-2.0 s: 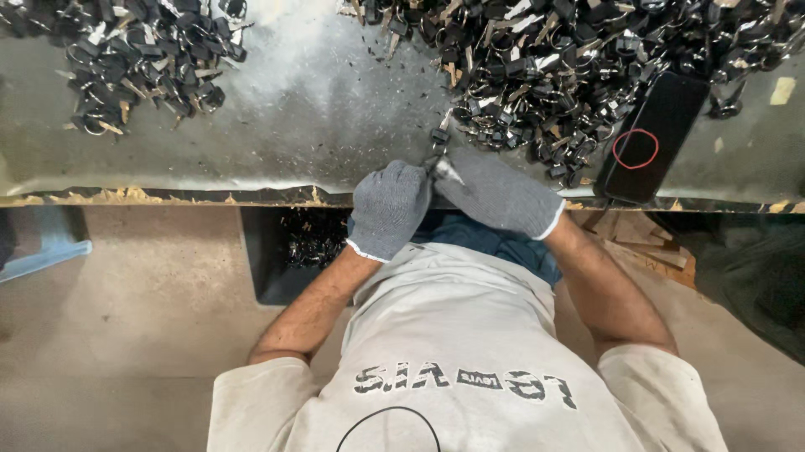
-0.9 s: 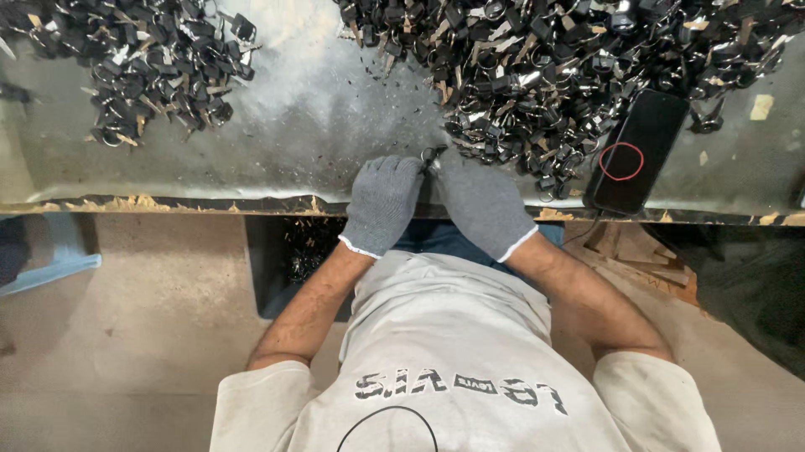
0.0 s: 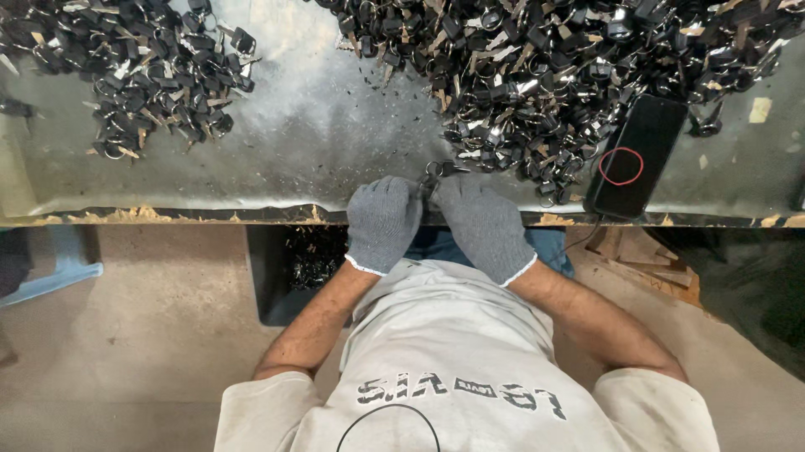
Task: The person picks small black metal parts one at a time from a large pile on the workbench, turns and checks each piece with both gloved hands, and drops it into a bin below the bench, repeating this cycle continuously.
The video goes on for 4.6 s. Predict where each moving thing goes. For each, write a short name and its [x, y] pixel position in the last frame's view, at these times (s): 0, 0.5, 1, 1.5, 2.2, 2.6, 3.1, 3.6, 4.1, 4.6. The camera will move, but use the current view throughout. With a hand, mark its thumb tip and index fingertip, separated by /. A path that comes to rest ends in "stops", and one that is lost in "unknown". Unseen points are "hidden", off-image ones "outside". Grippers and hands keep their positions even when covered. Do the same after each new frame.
black-headed keys on a ring: [435, 175] [427, 171] [231, 118] stops
black-headed keys on a ring: hidden hidden hidden [428, 131] [430, 151] [431, 146] [429, 156] [425, 155] [427, 155] [435, 173]
small metal trimming tool: [435, 188] [436, 178] [449, 185] [445, 182] [438, 173] [434, 166] [435, 171] [437, 175] [442, 171] [434, 188]
left hand: [418, 196]/[409, 193] [414, 187]/[407, 190] [434, 154]/[438, 139] [418, 155]/[417, 123] [417, 181]/[416, 167] [418, 178]/[419, 155] [417, 181]/[419, 167] [414, 182]/[409, 147] [416, 187]/[408, 156] [424, 196]/[419, 191]
right hand: [446, 198]/[458, 188] [445, 196]/[449, 168] [456, 202]/[464, 170] [448, 197]/[455, 163] [439, 183]/[448, 153] [442, 176]/[449, 165] [444, 182]/[449, 168] [443, 186]/[456, 177] [438, 182]/[455, 161] [440, 196]/[454, 190]

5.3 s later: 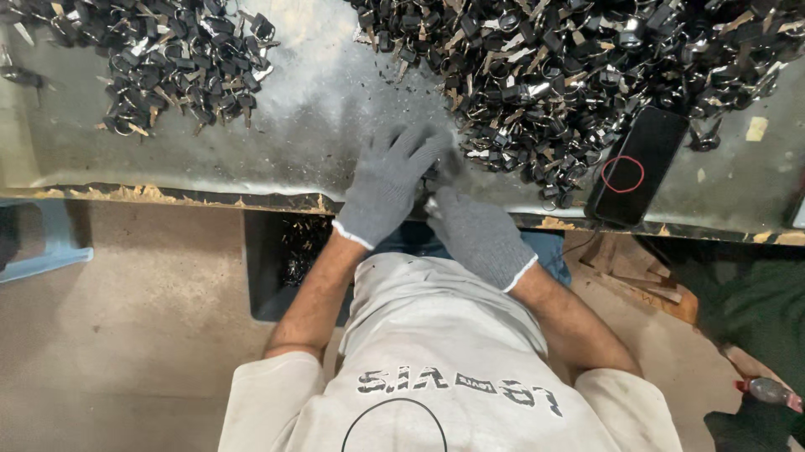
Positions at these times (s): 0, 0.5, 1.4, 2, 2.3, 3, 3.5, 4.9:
black-headed keys on a ring: [430, 175] [428, 161] [431, 164] [427, 157] [434, 167] [427, 164] [258, 93] [258, 93]
black-headed keys on a ring: hidden hidden hidden hidden hidden hidden [440, 115] [439, 158]
small metal trimming tool: [431, 205] [436, 185] [435, 179] [430, 179] [450, 185] [442, 174] [444, 191] [442, 175]
left hand: [414, 172]/[433, 144] [421, 183]/[414, 167] [419, 187]/[419, 175] [414, 188]/[420, 159] [418, 189]/[412, 183] [411, 176]/[398, 183] [436, 126]/[439, 105] [425, 186]/[429, 172]
right hand: [433, 224]/[444, 190] [438, 200]/[452, 186] [442, 186]/[456, 173] [431, 192]/[445, 172] [452, 200]/[462, 182] [445, 192]/[456, 177] [451, 203]/[458, 191] [447, 188]/[457, 176]

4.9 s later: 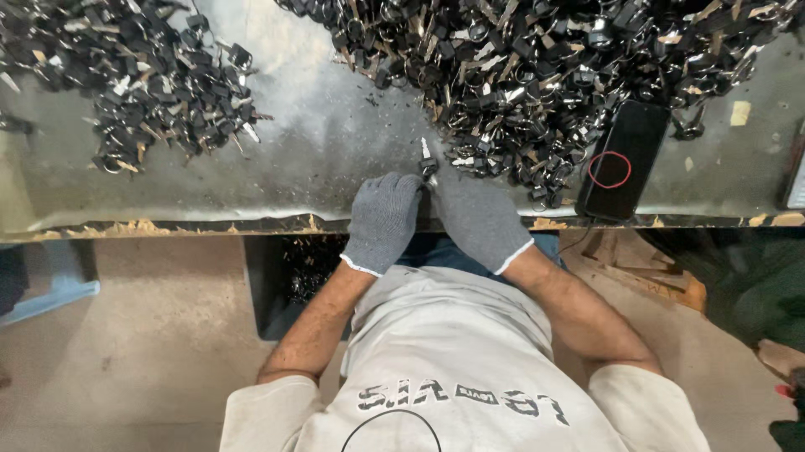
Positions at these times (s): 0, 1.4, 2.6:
left hand: [417, 195]/[419, 181] [416, 206]/[407, 206] [416, 188]/[413, 174]
right hand: [439, 195]/[447, 182] [439, 205]/[451, 198] [436, 200]/[449, 185]

